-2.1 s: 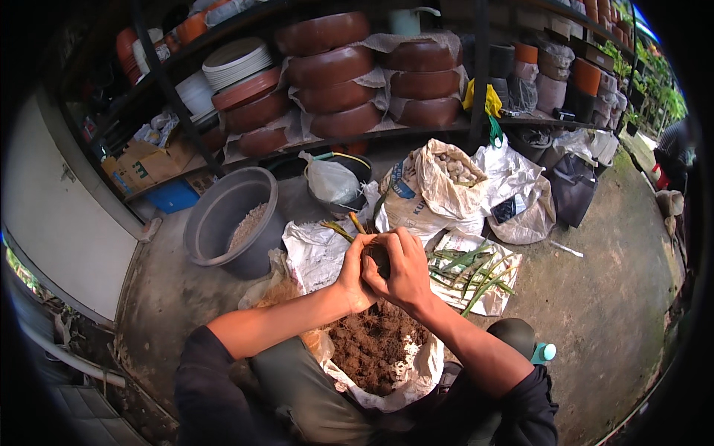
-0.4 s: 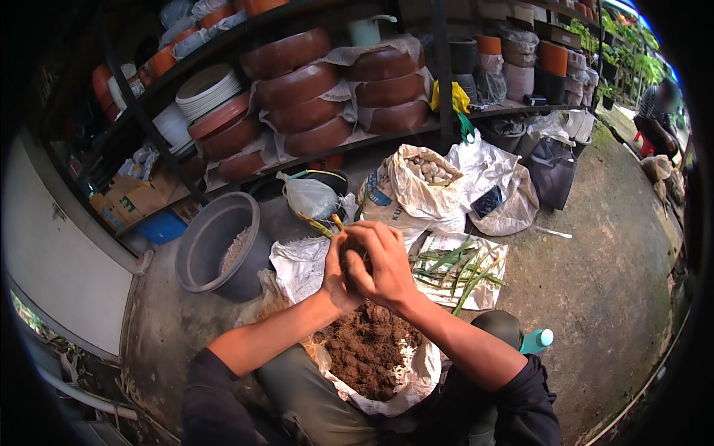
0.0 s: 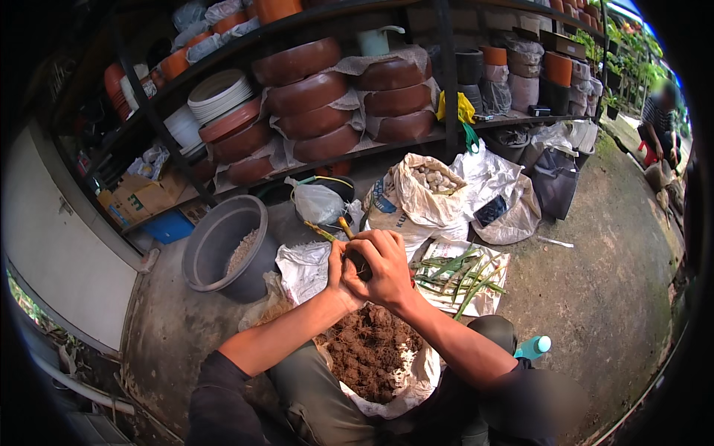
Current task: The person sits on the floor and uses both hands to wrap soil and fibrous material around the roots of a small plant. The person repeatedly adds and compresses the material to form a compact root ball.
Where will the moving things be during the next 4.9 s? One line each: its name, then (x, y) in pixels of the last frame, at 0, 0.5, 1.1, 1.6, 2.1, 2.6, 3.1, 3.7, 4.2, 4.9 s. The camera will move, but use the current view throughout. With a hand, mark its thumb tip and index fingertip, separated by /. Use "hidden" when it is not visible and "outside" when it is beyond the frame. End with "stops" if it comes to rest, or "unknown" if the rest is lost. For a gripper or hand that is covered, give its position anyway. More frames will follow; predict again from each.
small plant with soil root ball: (357, 259) (352, 251) (347, 260) (349, 260) (351, 264) (355, 254) (358, 261) (341, 256) (341, 266) (352, 264)
left hand: (345, 241)/(368, 239) (343, 229)/(364, 234) (332, 234)/(359, 240) (345, 246)/(365, 251) (346, 245)/(365, 250) (347, 230)/(371, 235) (351, 235)/(365, 240) (329, 231)/(358, 238) (335, 238)/(355, 248) (346, 238)/(367, 251)
right hand: (348, 266)/(354, 245) (354, 255)/(357, 233) (352, 255)/(351, 238) (352, 259)/(356, 242) (360, 248)/(361, 242) (359, 238)/(362, 230) (352, 262)/(354, 247) (347, 249)/(347, 223) (339, 270)/(345, 252) (397, 250)/(404, 245)

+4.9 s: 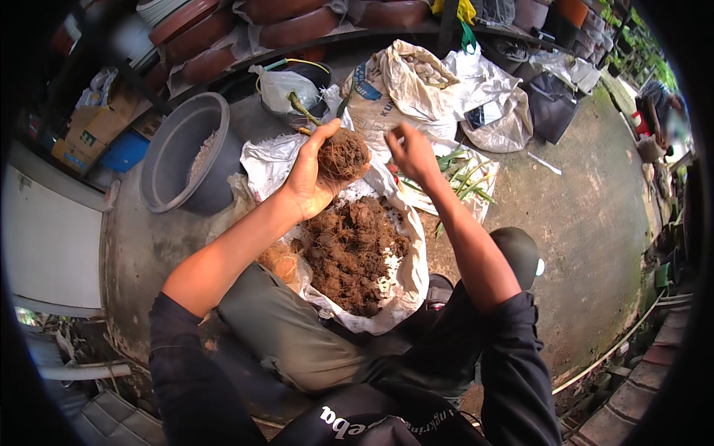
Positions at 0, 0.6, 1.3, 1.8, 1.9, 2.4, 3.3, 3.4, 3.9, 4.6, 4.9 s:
small plant with soil root ball: (340, 154) (342, 165) (352, 165) (352, 184) (357, 191) (368, 213) (376, 215) (375, 212) (375, 203) (387, 233) (387, 225)
left hand: (334, 120)/(360, 137) (342, 136)/(355, 144) (349, 134)/(366, 148) (357, 157)/(373, 170) (364, 169)/(376, 180) (385, 208)/(387, 214) (387, 229)/(396, 215) (386, 229)/(394, 216) (391, 227)/(396, 203) (405, 219)/(408, 229) (406, 201)/(412, 218)
right hand: (388, 140)/(394, 135) (381, 254)/(389, 240) (390, 249)/(395, 250) (381, 213)/(387, 203) (371, 219)/(383, 204) (373, 242)/(390, 185) (366, 246)/(385, 200) (362, 250)/(385, 194) (357, 242)/(396, 186) (385, 234)/(408, 206) (390, 216)/(398, 204)

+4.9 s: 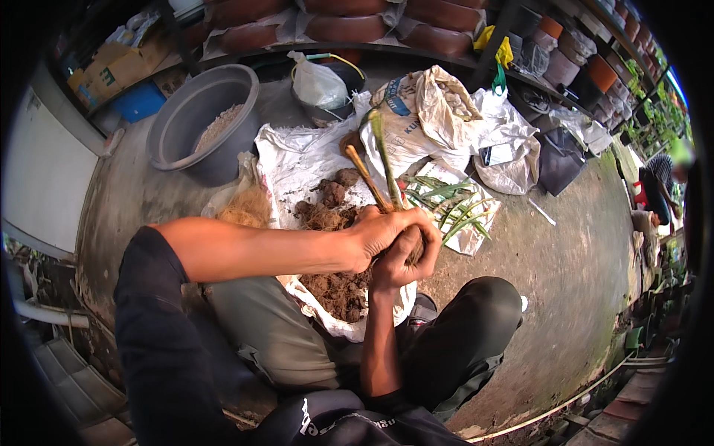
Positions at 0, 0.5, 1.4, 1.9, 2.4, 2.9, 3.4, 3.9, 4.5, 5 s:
small plant with soil root ball: (404, 232) (410, 236) (389, 209) (381, 198) (375, 187) (372, 186) (375, 185) (376, 188) stops
left hand: (430, 213)/(427, 231) (436, 211)/(431, 222) (412, 188)/(404, 191) (397, 170)/(406, 190) (378, 140)/(395, 177) (374, 140)/(394, 179) (372, 138)/(394, 178) (377, 143)/(396, 183) (384, 152)/(397, 188) (381, 152)/(393, 186)
right hand: (409, 224)/(416, 216) (448, 238)/(429, 212) (390, 261)/(400, 260) (358, 285)/(371, 278) (374, 268)/(372, 270) (365, 269)/(368, 264) (350, 269)/(352, 259) (341, 268)/(340, 262) (333, 267)/(333, 267) (341, 266)/(346, 259)

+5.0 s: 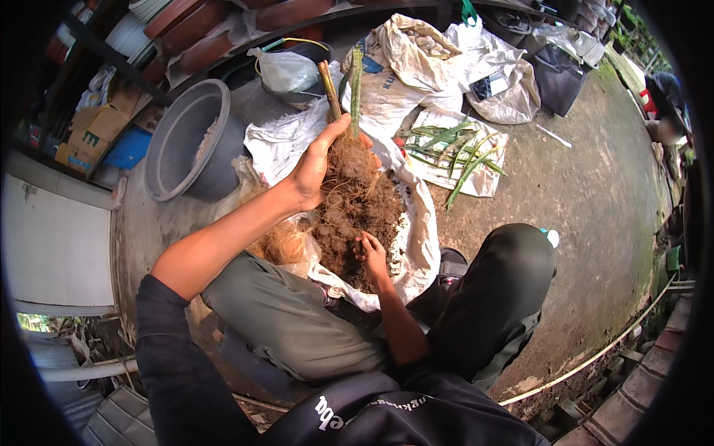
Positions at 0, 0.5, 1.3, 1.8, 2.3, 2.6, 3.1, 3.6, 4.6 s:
small plant with soil root ball: (349, 157) (350, 158) (348, 161) (347, 162) (352, 163) (354, 161) (351, 160) (350, 158) (364, 174)
right hand: (359, 239)/(363, 231) (351, 243)/(354, 235) (359, 232)/(358, 236) (358, 235)/(354, 229) (349, 241)/(351, 236) (354, 237)/(357, 240) (365, 231)/(365, 241) (362, 224)/(368, 225) (379, 205)/(383, 172)

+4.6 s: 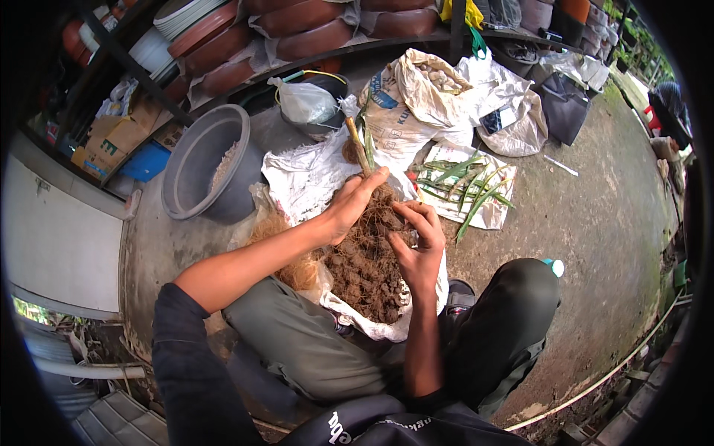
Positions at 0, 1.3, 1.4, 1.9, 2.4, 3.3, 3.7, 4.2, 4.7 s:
small plant with soil root ball: (379, 205) (396, 216) (393, 220) (394, 215) (399, 219) (391, 221) (390, 216) (384, 217) (397, 219)
left hand: (382, 168)/(391, 181) (405, 230)/(414, 199) (403, 219)/(410, 193) (406, 199)/(405, 192) (416, 232)/(404, 219) (407, 227)/(402, 203) (399, 223)/(404, 204) (395, 227)/(402, 207) (407, 232)/(418, 210)
right hand: (392, 235)/(397, 204) (385, 243)/(408, 197) (383, 243)/(403, 196) (390, 233)/(405, 190) (418, 224)/(405, 221) (437, 221)/(407, 201) (427, 218)/(393, 200) (412, 227)/(393, 197) (434, 232)/(426, 204)

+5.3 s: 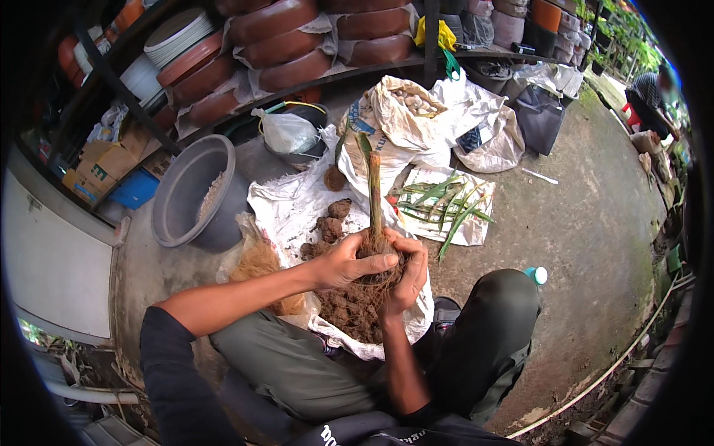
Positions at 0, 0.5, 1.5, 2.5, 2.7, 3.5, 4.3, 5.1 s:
small plant with soil root ball: (378, 252) (381, 241) (380, 253) (382, 265) (395, 256) (391, 263) (396, 264) (398, 256)
left hand: (394, 261)/(397, 237) (382, 230)/(388, 213) (399, 255)/(395, 270) (393, 248)/(396, 257) (404, 252)/(409, 244) (401, 237)/(401, 251) (398, 248)/(400, 255) (416, 254)/(410, 238)
right hand: (417, 252)/(396, 244) (383, 252)/(410, 230) (383, 267)/(404, 248) (422, 259)/(406, 255) (442, 253)/(417, 238) (389, 260)/(404, 248) (399, 265)/(415, 251) (429, 261)/(412, 239)

